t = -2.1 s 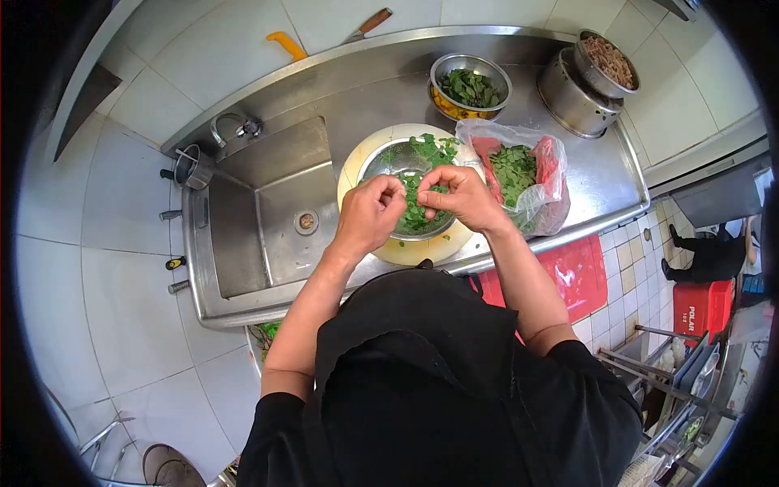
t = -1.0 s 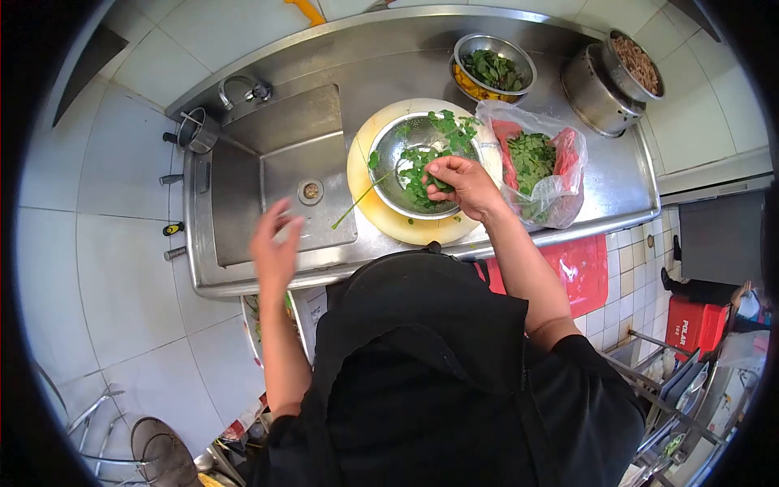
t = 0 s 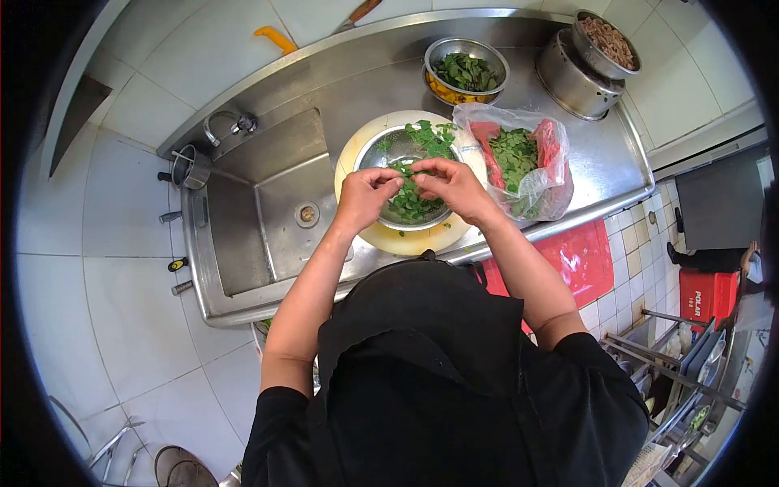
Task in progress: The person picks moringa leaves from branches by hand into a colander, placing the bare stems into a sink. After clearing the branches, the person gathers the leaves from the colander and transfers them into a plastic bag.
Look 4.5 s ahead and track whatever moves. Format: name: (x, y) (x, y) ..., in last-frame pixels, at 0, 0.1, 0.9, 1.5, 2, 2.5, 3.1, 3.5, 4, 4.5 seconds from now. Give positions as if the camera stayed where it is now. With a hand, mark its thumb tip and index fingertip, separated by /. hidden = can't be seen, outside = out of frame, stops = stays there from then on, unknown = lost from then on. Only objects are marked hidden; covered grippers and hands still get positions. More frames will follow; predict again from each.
small moringa sprig: (407, 178) (408, 178) (408, 176) (410, 176) (421, 173) (421, 171) (427, 164) (422, 160) (431, 160) (421, 172)
left hand: (403, 183)/(401, 176) (403, 183)/(402, 177) (393, 177)/(394, 173) (398, 180)/(398, 175) (403, 195)/(403, 182) (423, 179)/(419, 165) (404, 183)/(405, 175) (400, 165)/(402, 159) (414, 202)/(417, 187) (421, 180)/(419, 176)
right hand: (421, 173)/(414, 170) (418, 178)/(413, 171) (428, 174)/(425, 170) (424, 172)/(421, 167) (438, 162)/(437, 159) (426, 164)/(423, 164) (445, 152)/(443, 152) (438, 158)/(437, 160) (438, 158)/(436, 158) (427, 168)/(425, 168)

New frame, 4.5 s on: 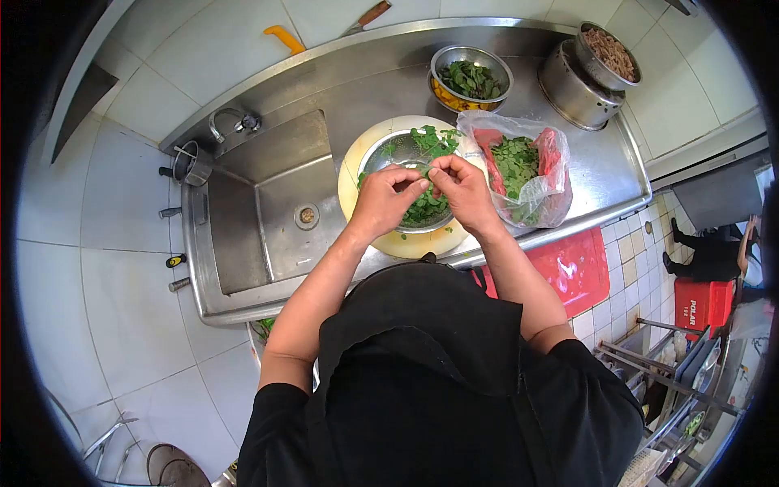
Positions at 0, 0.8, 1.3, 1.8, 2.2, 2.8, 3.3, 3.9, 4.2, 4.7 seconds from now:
long-stemmed moringa branch: (428, 144) (428, 144) (428, 144) (435, 145) (436, 147) (429, 160) (414, 167) (397, 176) (371, 175) (371, 174)
left hand: (427, 184)/(424, 179) (245, 314)/(231, 309) (304, 203)/(298, 192) (422, 150)/(414, 152) (424, 160)/(420, 164) (404, 182)/(404, 176) (399, 197)/(398, 191) (384, 208)/(383, 201) (362, 207)/(361, 201) (359, 205)/(359, 198)
right hand: (433, 172)/(431, 172) (426, 200)/(420, 194) (431, 200)/(424, 195) (432, 212)/(423, 204) (425, 213)/(422, 201) (417, 193)/(414, 171) (423, 191)/(419, 190) (433, 190)/(429, 188) (447, 171)/(443, 168) (439, 175)/(436, 162)

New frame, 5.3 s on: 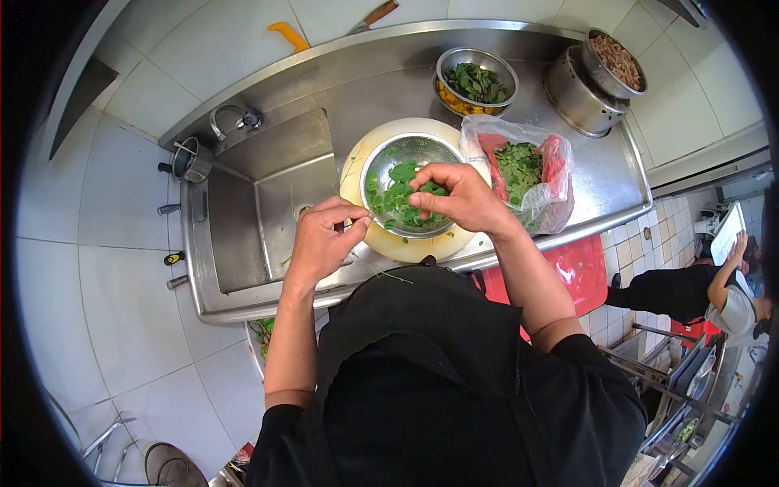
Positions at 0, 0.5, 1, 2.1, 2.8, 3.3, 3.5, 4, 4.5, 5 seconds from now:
long-stemmed moringa branch: (389, 201) (373, 204) (367, 212) (392, 229) (385, 221) (379, 223) (363, 221) (210, 299) (200, 384) (201, 392)
left hand: (367, 221)/(370, 212) (356, 230)/(356, 222) (353, 233)/(354, 226) (367, 248)/(369, 241) (363, 238)/(365, 231) (365, 239)/(367, 231) (348, 241)/(349, 234) (222, 313)/(220, 309) (212, 378)/(212, 378) (212, 391)/(211, 393)
right hand: (413, 203)/(414, 197) (435, 196)/(433, 193) (433, 170)/(432, 154) (428, 205)/(422, 199) (409, 213)/(397, 199) (428, 194)/(426, 191) (435, 167)/(434, 165) (430, 185)/(428, 179) (460, 193)/(459, 188) (492, 201)/(492, 201)

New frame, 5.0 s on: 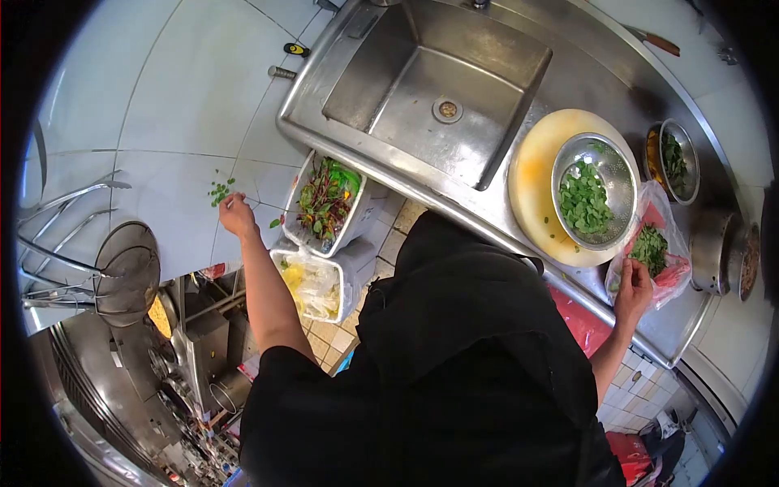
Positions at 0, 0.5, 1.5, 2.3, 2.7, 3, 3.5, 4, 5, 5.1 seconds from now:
large leafy moringa branch: hidden hidden hidden (653, 253) (663, 269) (669, 274) (704, 302) (702, 230) (697, 179) (694, 165)
left hand: (235, 197)/(231, 199) (305, 154)/(293, 147) (380, 92)/(374, 79) (604, 191)/(609, 164) (578, 177)/(591, 157) (553, 153)/(567, 133) (533, 149)/(548, 132) (647, 237)/(636, 260) (595, 187)/(593, 184) (590, 187)/(589, 188)
right hand: (629, 261)/(626, 260) (607, 160)/(611, 159) (654, 245)/(655, 243) (659, 271)/(660, 265) (662, 295)/(666, 287) (671, 301)/(676, 291) (713, 332)/(721, 324) (661, 237)/(677, 232) (619, 193)/(613, 183) (620, 198)/(613, 190)

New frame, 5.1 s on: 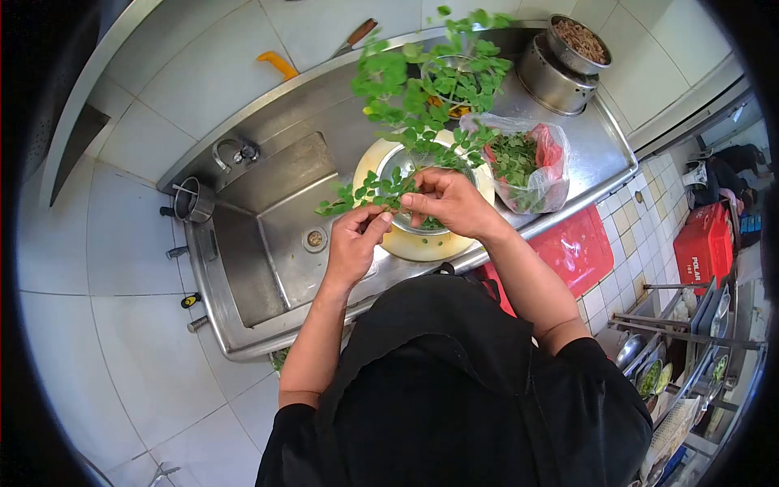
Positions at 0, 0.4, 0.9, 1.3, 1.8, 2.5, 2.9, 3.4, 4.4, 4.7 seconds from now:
large leafy moringa branch: (426, 100) (403, 121) (384, 117) (360, 125) (339, 131) (390, 152) (477, 206) (462, 257) (434, 226) (402, 222)
small moringa sprig: hidden hidden hidden hidden hidden hidden hidden hidden (468, 158) (457, 144)
left hand: (389, 216)/(394, 213) (404, 211)/(403, 205) (402, 211)/(401, 211) (390, 211)/(391, 210) (364, 207)/(363, 208) (342, 215)/(340, 211) (385, 232)/(386, 227) (399, 247)/(398, 243) (351, 253)/(351, 252) (315, 264)/(316, 263)
right hand: (406, 199)/(403, 197) (414, 207)/(411, 205) (409, 216)/(411, 209) (419, 211)/(422, 207) (447, 184)/(447, 183) (466, 170)/(471, 152) (398, 226)/(377, 187) (407, 238)/(405, 231) (465, 142)/(457, 148) (473, 131)/(458, 131)

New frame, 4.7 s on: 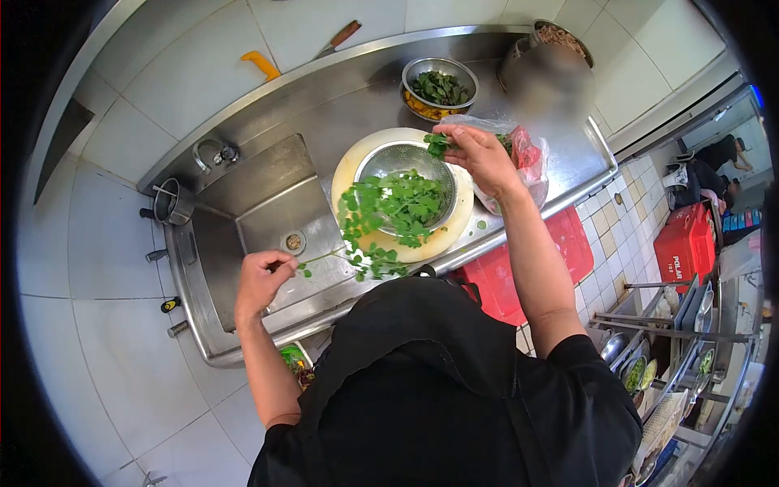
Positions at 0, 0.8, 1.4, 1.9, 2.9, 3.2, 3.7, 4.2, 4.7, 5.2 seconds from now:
large leafy moringa branch: (381, 223) (316, 169) (392, 150) (405, 157) stops
small moringa sprig: (437, 145) (433, 171) (436, 183) (439, 195) (416, 206) (423, 198) (435, 195) hidden hidden hidden
left hand: (294, 266)/(295, 265) (270, 251)/(273, 250) (366, 198)/(367, 196) (372, 208)/(366, 198) (410, 211)/(409, 205) (405, 201)/(405, 199) (430, 199)/(433, 189) (298, 278)/(292, 279) (268, 263)/(263, 256) (399, 179)/(396, 183)
right hand: (453, 132)/(438, 132) (436, 174)/(435, 171) (430, 177)/(429, 177) (438, 204)/(440, 202) (429, 210)/(430, 208) (443, 204)/(444, 204) (444, 206)/(445, 205) (436, 205)/(438, 203) (426, 203)/(428, 203) (451, 213)/(455, 205)

